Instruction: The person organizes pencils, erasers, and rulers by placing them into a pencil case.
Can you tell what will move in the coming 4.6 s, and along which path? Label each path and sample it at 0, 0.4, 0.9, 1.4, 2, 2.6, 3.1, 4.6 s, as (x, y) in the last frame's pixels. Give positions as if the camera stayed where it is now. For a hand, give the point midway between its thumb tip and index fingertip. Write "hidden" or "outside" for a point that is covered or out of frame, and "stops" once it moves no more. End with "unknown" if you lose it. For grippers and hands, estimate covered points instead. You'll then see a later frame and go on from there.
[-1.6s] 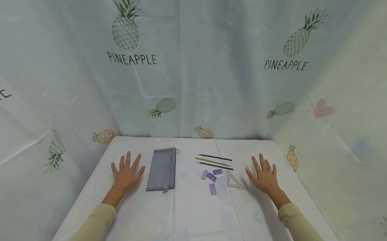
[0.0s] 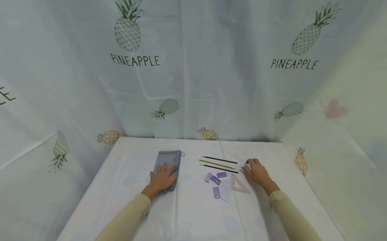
black pencil: (220, 159) (220, 159) (219, 159) (223, 158) (228, 148) (209, 148) (197, 161) (174, 167)
left hand: (173, 172) (173, 171) (172, 171) (170, 170) (170, 169) (162, 165) (165, 167) (169, 171)
right hand: (247, 167) (239, 165) (235, 167) (238, 168) (238, 163) (214, 166) (196, 178) (172, 182)

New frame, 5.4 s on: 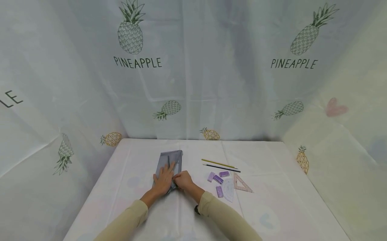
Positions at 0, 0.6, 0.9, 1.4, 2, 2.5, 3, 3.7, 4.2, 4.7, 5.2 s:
yellow pencil: (220, 164) (220, 164) (220, 164) (220, 164) (220, 164) (220, 164) (220, 164) (220, 162) (222, 163) (226, 161) (234, 148)
right hand: (173, 183) (174, 187) (170, 185) (192, 175) (237, 154) (245, 155) (239, 159) (235, 168) (237, 167) (242, 168) (245, 164)

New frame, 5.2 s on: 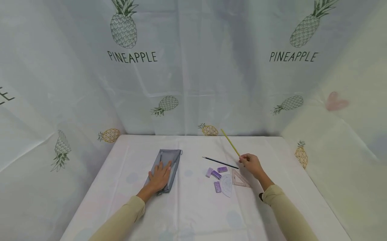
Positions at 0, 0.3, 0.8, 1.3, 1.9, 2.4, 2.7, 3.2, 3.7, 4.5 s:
yellow pencil: (232, 144) (233, 143) (221, 147) (211, 151) (193, 163) (178, 173) (177, 172) (170, 170) (166, 168) (163, 164)
right hand: (243, 160) (241, 160) (226, 161) (208, 168) (187, 181) (175, 192) (173, 191) (168, 185) (166, 182) (163, 184)

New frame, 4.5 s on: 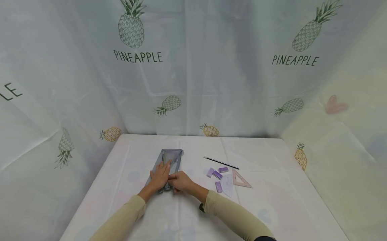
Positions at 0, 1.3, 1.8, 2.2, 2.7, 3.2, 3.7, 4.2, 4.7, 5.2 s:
dark blue pencil: (222, 163) (222, 163) (222, 163) (222, 163) (222, 163) (222, 163) (221, 162) (222, 159) (228, 152) (224, 145)

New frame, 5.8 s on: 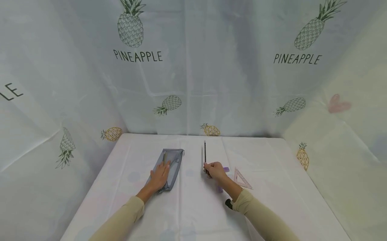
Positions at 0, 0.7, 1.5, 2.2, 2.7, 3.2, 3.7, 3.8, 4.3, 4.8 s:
dark blue pencil: (205, 156) (182, 173) (172, 170) (167, 163) stops
right hand: (205, 169) (181, 187) (172, 182) (166, 179) (173, 174) (176, 175) (182, 183) (185, 182) (210, 175) (222, 188)

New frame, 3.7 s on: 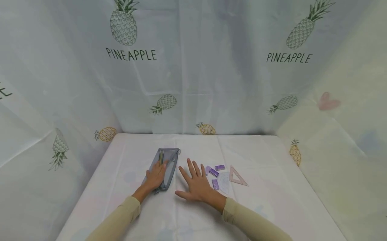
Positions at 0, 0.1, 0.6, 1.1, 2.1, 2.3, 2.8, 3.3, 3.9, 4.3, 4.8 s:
purple eraser: (215, 184) (215, 184) hidden hidden (202, 173) (198, 169) (187, 165) (182, 162) (175, 160) (172, 159) (171, 159)
right hand: (178, 181) (181, 181) (206, 173) (218, 186) (204, 182) (199, 178) (187, 174) (182, 170) (177, 169) (173, 166) (172, 165)

